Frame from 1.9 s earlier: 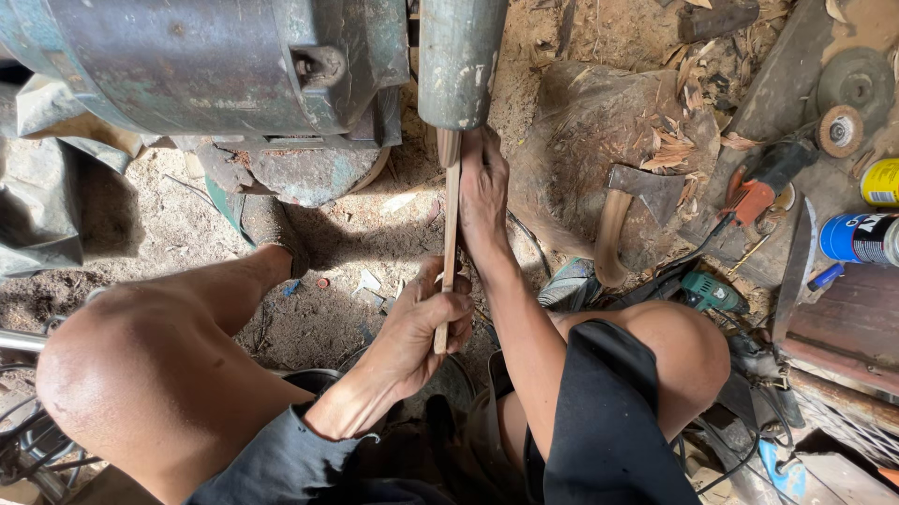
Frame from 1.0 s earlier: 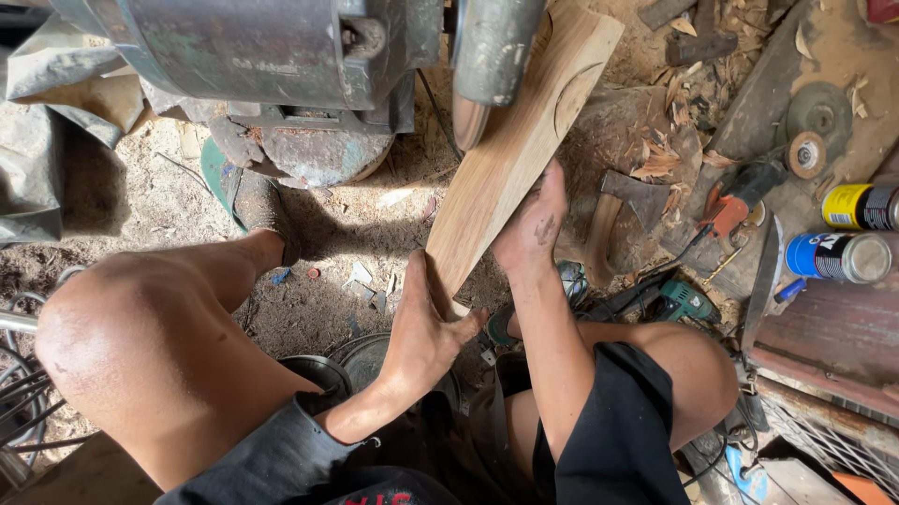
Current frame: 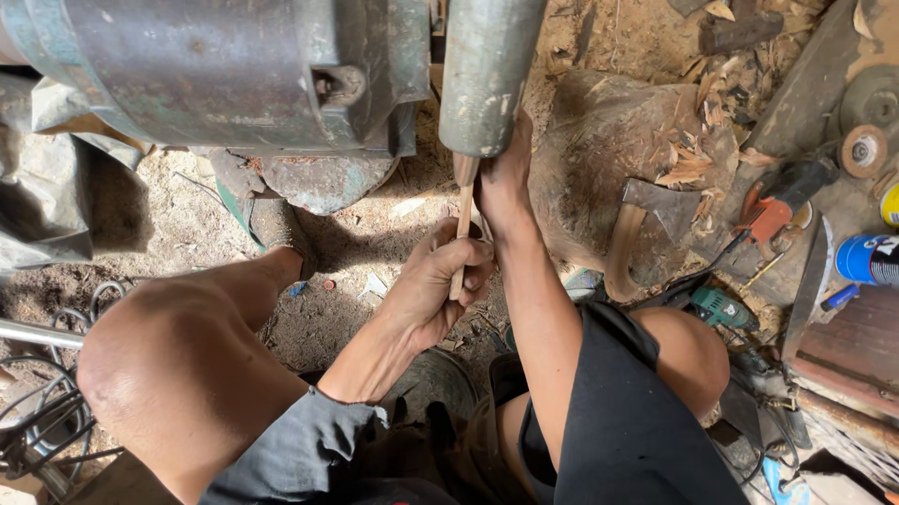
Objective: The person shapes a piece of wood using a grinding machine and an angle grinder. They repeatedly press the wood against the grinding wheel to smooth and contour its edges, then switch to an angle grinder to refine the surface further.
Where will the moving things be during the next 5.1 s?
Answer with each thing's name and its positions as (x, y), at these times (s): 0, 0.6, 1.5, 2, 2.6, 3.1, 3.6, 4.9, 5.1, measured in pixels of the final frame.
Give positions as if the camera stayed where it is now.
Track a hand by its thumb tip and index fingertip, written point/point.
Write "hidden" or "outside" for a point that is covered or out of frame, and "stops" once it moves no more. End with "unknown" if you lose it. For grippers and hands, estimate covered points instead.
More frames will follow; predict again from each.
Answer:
flat carved wooden piece: (465, 203) (462, 228) (490, 222) (472, 262) (471, 256) (483, 262) (535, 233) (481, 257) (479, 247)
left hand: (485, 251)/(478, 234) (475, 319)/(465, 290) (484, 389)/(470, 335) (498, 407)/(482, 361) (493, 386)/(478, 331) (512, 417)/(492, 368) (498, 401)/(473, 359) (507, 382)/(487, 320) (502, 372)/(478, 307)
right hand: (495, 101)/(474, 119) (491, 163)/(465, 142) (514, 226)/(497, 189) (496, 215)/(480, 183) (497, 183)/(478, 153) (510, 222)/(491, 193) (585, 215)/(524, 184) (503, 189)/(484, 162) (505, 174)/(488, 148)

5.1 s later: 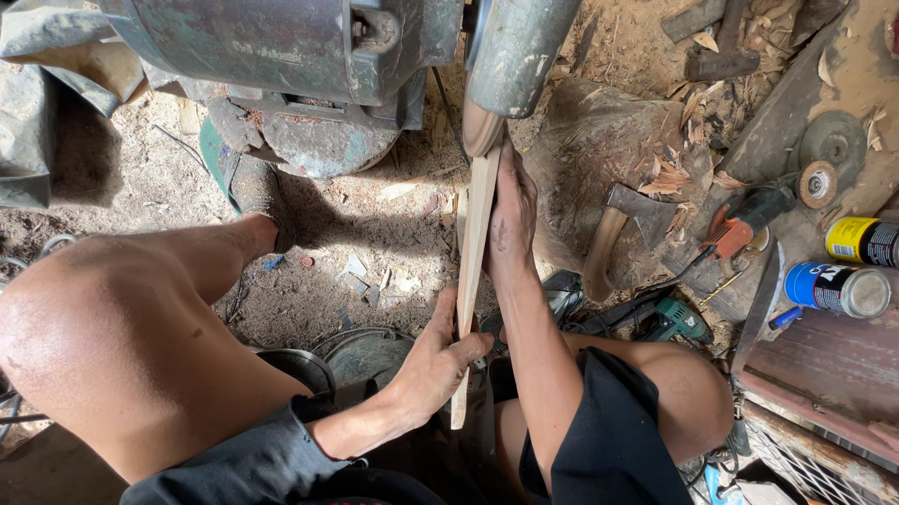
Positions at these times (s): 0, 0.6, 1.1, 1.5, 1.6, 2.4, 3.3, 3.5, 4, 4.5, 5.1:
flat carved wooden piece: (476, 224) (473, 207) (472, 223) (482, 243) (488, 238) (468, 199) (479, 183) (475, 183) (472, 179) (462, 209) (597, 213)
left hand: (487, 346)/(466, 286) (480, 309)/(474, 254) (481, 343)/(462, 281) (497, 363)/(469, 307) (498, 356)/(470, 312) (432, 254)/(467, 288) (471, 174)/(493, 180) (467, 171)/(489, 188) (467, 218)/(484, 225) (448, 268)/(462, 283) (458, 299)/(463, 267)
right hand: (511, 154)/(494, 132) (513, 125)/(488, 132) (504, 151)/(487, 132) (517, 194)/(490, 171) (530, 198)/(481, 187) (501, 135)/(486, 113) (531, 64)/(510, 68) (522, 73)/(497, 85) (496, 103)/(490, 91) (488, 151)/(478, 127) (625, 233)/(606, 187)

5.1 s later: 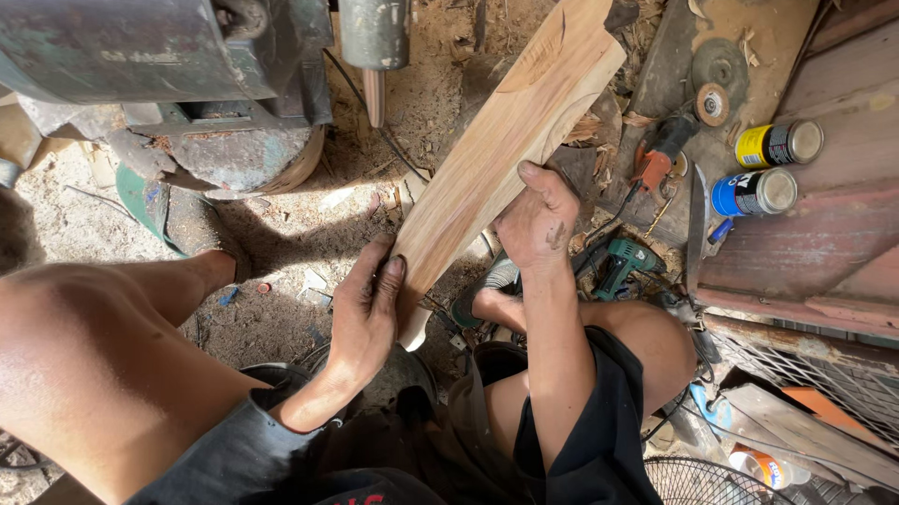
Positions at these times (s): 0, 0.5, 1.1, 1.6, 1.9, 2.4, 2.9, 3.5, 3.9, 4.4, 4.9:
flat carved wooden piece: (503, 154) (489, 151) (482, 122) (421, 120) (403, 159) (393, 176) (414, 154) (400, 171) (392, 174) (388, 189) (423, 133)
left hand: (396, 267)/(397, 238) (431, 280)/(424, 251) (419, 249)/(434, 246) (450, 201)/(415, 164) (429, 189)/(422, 164) (420, 232)/(413, 197) (433, 233)/(415, 195) (421, 181)/(413, 159) (416, 220)/(410, 189) (413, 255)/(405, 221) (421, 248)/(390, 220)
right hand: (531, 166)/(508, 131) (523, 147)/(509, 119) (554, 130)/(495, 100) (445, 55)/(435, 37) (417, 55)/(401, 31) (407, 99)/(393, 94) (435, 91)/(410, 96) (417, 80)/(408, 78) (401, 100)/(387, 96) (404, 120)/(394, 97) (459, 113)/(433, 97)

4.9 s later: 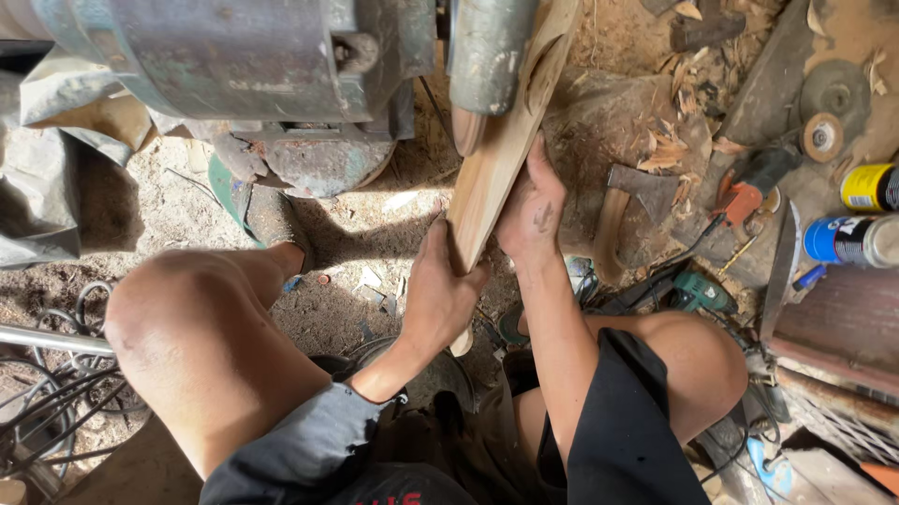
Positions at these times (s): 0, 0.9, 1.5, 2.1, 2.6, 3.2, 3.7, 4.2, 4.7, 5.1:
flat carved wooden piece: (501, 154) (465, 201) (507, 175) (486, 182) (462, 205) (538, 181) (577, 169) (574, 184) (576, 209) (620, 203)
left hand: (484, 271)/(455, 238) (481, 283)/(470, 238) (482, 304)/(435, 248) (496, 258)/(463, 216) (474, 280)/(451, 235) (485, 288)/(487, 256) (487, 292)/(493, 269) (482, 293)/(491, 274) (488, 286)/(504, 277) (496, 314)/(506, 277)
right hand: (544, 139)/(515, 116) (496, 135)/(478, 118) (556, 164)/(519, 141) (522, 117)/(505, 97) (486, 138)/(469, 127) (569, 156)/(523, 131) (648, 170)/(559, 133) (615, 183)/(605, 151) (623, 199)/(621, 171) (677, 200)/(667, 174)

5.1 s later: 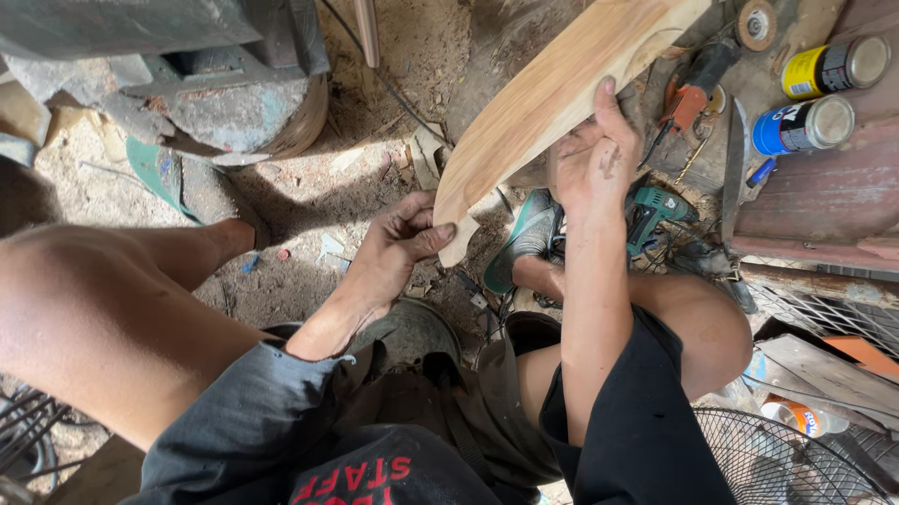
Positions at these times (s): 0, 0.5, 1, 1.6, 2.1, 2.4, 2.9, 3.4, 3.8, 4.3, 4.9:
flat carved wooden piece: (555, 95) (551, 105) (540, 108) (543, 109) (540, 113) (579, 131) (536, 90) (496, 89) (509, 67) (541, 66) (551, 95)
orange and black angle grinder: (700, 84) (700, 84) (700, 84) (700, 84) (700, 84) (700, 84) (700, 84) (700, 84) (691, 82) (672, 147) (644, 222)
left hand: (449, 234)/(454, 198) (241, 106)/(266, 113) (206, 18)/(168, 55) (158, 6)/(151, 35) (229, 69)/(209, 84) (525, 283)/(509, 244) (474, 186)/(477, 175) (465, 173)/(469, 157) (466, 137)/(464, 120) (479, 122)/(462, 111) (646, 217)/(622, 190)
right hand: (611, 81)/(600, 61) (558, 129)/(567, 98) (550, 140)/(555, 112) (549, 140)/(553, 113) (554, 143)/(547, 112) (570, 159)/(553, 128) (611, 175)/(596, 171) (644, 154)/(638, 157) (634, 108)/(691, 125) (631, 187)/(617, 187) (576, 294)/(582, 256)

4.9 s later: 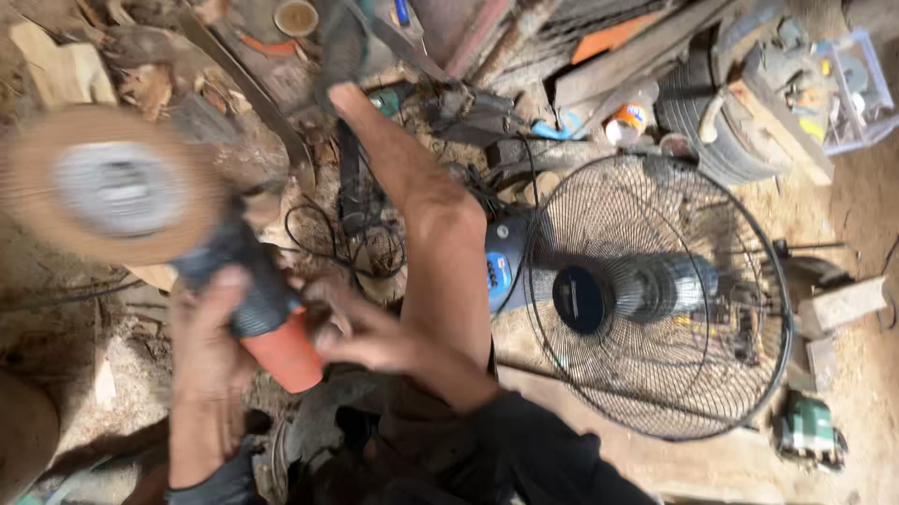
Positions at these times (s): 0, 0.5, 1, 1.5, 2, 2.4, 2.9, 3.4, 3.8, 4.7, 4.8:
flat carved wooden piece: (67, 77) (67, 77) (67, 77) (67, 77) (67, 77) (67, 77) (48, 291) (73, 229) (70, 219) outside outside
orange and black angle grinder: (232, 281) (253, 270) (274, 243) (311, 235) (267, 272) (270, 282) (223, 328) (224, 314) (228, 240) (280, 86) (284, 88)
wooden-handled hatchet: (160, 208) (160, 208) (160, 208) (177, 229) (255, 323) (255, 355) stops
left hand: (244, 261)/(242, 228) (198, 238)/(257, 230) (354, 315)/(283, 271) (242, 240)/(239, 249) (280, 360)/(272, 351) (181, 354)/(167, 356) (154, 380)/(134, 362) (147, 340)/(118, 320) (291, 303)/(286, 279) (161, 323)/(164, 299) (152, 329)/(166, 305)
right hand: (313, 343)/(298, 295) (303, 228)/(276, 232) (317, 235)/(273, 214) (330, 203)/(303, 196) (274, 256)/(270, 237) (273, 264)/(272, 248) (228, 318)/(224, 298) (227, 290)/(227, 271) (253, 201)/(234, 209) (267, 80)/(274, 76) (275, 70)/(289, 65)

